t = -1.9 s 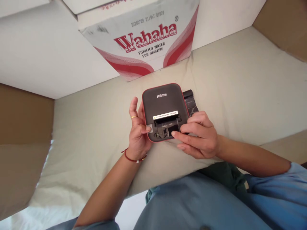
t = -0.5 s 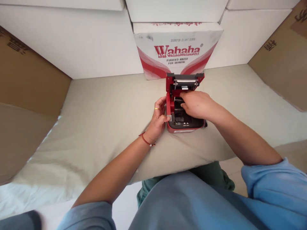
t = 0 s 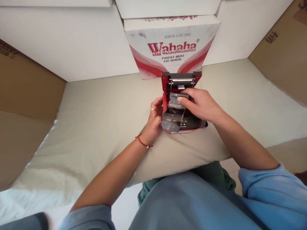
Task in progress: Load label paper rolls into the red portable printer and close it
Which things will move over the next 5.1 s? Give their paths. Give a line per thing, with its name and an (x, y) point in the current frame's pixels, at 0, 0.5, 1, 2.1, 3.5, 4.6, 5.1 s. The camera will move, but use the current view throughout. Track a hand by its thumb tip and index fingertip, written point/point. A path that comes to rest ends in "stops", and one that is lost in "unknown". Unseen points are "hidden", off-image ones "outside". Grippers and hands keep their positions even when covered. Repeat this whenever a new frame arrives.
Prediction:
black label paper roll: (177, 106) (201, 115) (220, 123) stops
black label paper roll: (205, 123) (205, 123) (200, 108) (179, 109) (179, 112) (180, 119) (180, 121)
left hand: (167, 118)/(163, 98) (167, 119)/(162, 99) (166, 119)/(162, 99) (166, 118)/(163, 100) (173, 131)/(182, 126) (174, 133)/(182, 129) (159, 123)/(158, 102)

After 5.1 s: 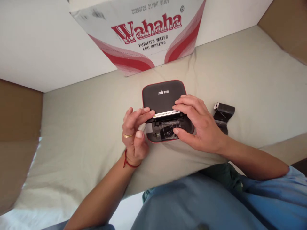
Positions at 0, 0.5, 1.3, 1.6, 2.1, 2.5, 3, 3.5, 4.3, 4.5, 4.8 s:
black label paper roll: (223, 115) (223, 115) (223, 115) (223, 115) (223, 115) (223, 115) (226, 123) (204, 120) (169, 116) (168, 111) (163, 119)
black label paper roll: (168, 129) (168, 129) (168, 118) (163, 109) (209, 97) (197, 132) stops
left hand: (142, 135)/(138, 108) (148, 124)/(133, 102) (153, 128)/(142, 96) (151, 127)/(144, 98) (151, 127)/(145, 98) stops
right hand: (174, 130)/(170, 112) (179, 142)/(172, 142) (178, 125)/(170, 112) (167, 107)/(175, 116) (232, 44)/(237, 54) (228, 108)/(222, 105) (226, 118)/(222, 109) unknown

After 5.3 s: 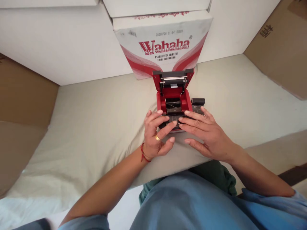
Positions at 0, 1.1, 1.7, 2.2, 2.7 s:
black label paper roll: (174, 112) (176, 119) stops
left hand: (173, 139)/(175, 124) (169, 133)/(177, 131) (153, 121)/(155, 106) (160, 116)/(150, 97) (162, 117)/(151, 89)
right hand: (184, 139)/(174, 127) (192, 107)/(181, 106) (188, 112)/(181, 110) (189, 127)/(181, 116) (188, 130)/(182, 129)

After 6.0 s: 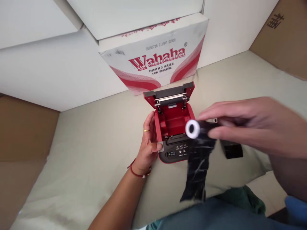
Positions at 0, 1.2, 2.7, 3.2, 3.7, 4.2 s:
black label paper roll: (201, 142) (175, 131) (179, 139) (173, 138) (181, 149) (180, 150)
left hand: (164, 145)/(154, 112) (159, 141)/(153, 113) (158, 131)/(158, 124) (144, 130)/(155, 117) (161, 134)/(145, 113) (161, 134)/(151, 122)
right hand: (195, 130)/(187, 123) (201, 159)/(187, 155) (185, 140)/(177, 124) (185, 134)/(179, 140) (192, 158)/(184, 157) (191, 165)/(185, 159)

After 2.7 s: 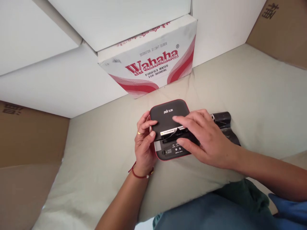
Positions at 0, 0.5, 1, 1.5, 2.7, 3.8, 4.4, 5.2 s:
black label paper roll: (224, 125) (224, 125) (224, 125) (224, 125) (224, 125) (224, 125) (241, 146) (174, 126)
black label paper roll: (174, 137) (166, 136) (177, 146) (176, 147) (175, 130) (204, 134) stops
left hand: (155, 130)/(155, 124) (140, 130)/(151, 117) (158, 133)/(143, 114) (158, 133)/(148, 123) (159, 142)/(149, 112) stops
right hand: (179, 138)/(172, 123) (178, 132)/(173, 137) (187, 154)/(179, 153) (186, 160)/(180, 155) (179, 120)/(179, 124) (215, 113)/(212, 107) (250, 125)/(237, 110) (181, 117)/(178, 117)

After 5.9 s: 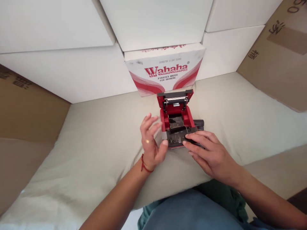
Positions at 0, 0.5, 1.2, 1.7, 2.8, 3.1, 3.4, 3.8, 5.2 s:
black label paper roll: (177, 127) (177, 126) (180, 136) (180, 135) (178, 138) (178, 138) (178, 138) (179, 124) (188, 126)
left hand: (168, 141)/(163, 123) (178, 148)/(190, 140) (179, 150)/(188, 144) (180, 146)/(186, 140) (160, 133)/(161, 123) (166, 136)/(151, 110) (166, 134)/(153, 108) (166, 134)/(158, 110) (163, 132)/(160, 110)
right hand: (191, 150)/(182, 145) (197, 90)/(192, 77) (191, 129)/(183, 126) (186, 132)/(183, 127) (184, 135)/(182, 128) (186, 138)/(183, 132) (191, 149)/(185, 142) (188, 129)/(184, 132) (191, 121)/(183, 115)

